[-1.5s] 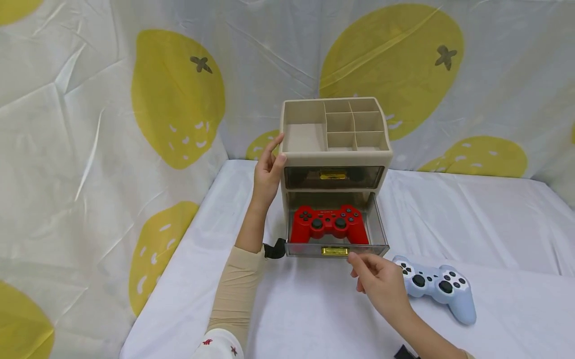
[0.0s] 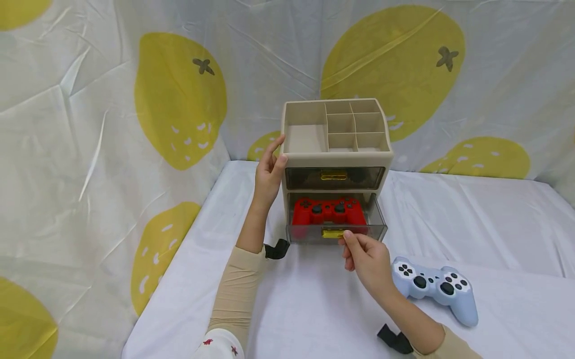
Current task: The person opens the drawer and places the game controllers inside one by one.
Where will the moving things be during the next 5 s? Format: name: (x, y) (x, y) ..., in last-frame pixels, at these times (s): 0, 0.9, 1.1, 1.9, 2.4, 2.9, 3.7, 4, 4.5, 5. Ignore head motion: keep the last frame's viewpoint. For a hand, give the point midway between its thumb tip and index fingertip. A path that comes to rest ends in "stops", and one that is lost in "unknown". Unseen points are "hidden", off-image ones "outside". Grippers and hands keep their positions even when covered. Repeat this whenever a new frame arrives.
translucent drawer with gold handle: (335, 229) (332, 216) (332, 213) (331, 206) stops
translucent drawer with gold handle: hidden hidden hidden (326, 221) (326, 221) (326, 221) (326, 221) (327, 221) (329, 229) (331, 237)
right hand: (348, 241) (345, 224) (344, 221) (342, 211) (342, 207) (341, 205) (339, 226) (339, 225) (341, 237) (343, 247)

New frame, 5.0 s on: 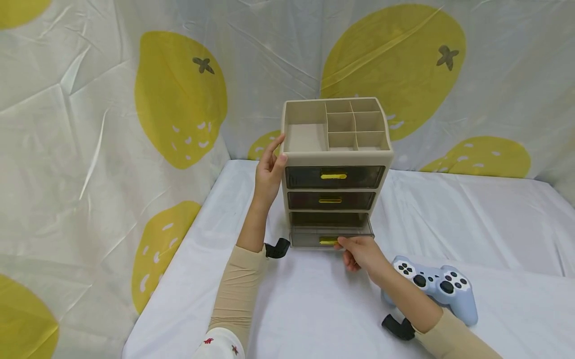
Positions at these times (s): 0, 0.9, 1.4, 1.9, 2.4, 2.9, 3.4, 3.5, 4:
translucent drawer with gold handle: (331, 235) (333, 244) (333, 249) stops
right hand: (343, 246) (346, 260) (346, 266) (346, 271) (391, 276) (463, 268) (474, 275) (475, 276) (467, 282)

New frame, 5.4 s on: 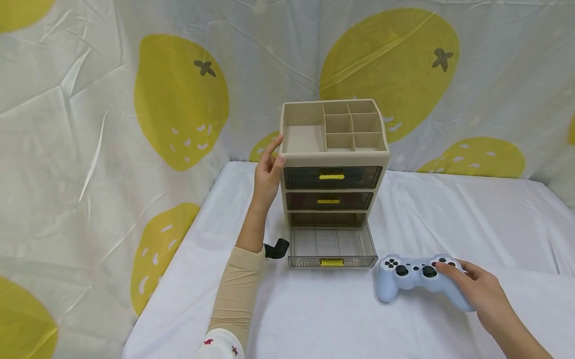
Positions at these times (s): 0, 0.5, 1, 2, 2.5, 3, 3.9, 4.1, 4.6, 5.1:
light blue game controller: (416, 273) hidden hidden (387, 246) (361, 238) (344, 230) (322, 230) stops

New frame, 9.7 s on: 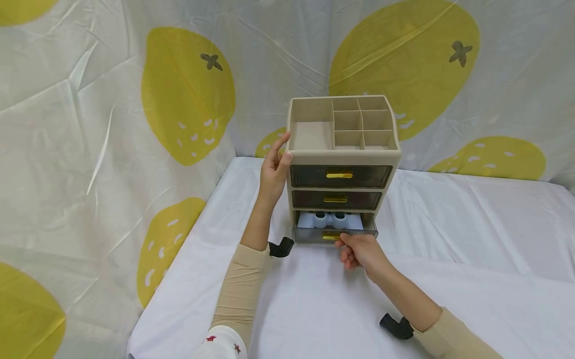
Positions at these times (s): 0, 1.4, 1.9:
translucent drawer with gold handle: (334, 232) (333, 219) (333, 218)
right hand: (345, 243) (342, 226) (342, 224)

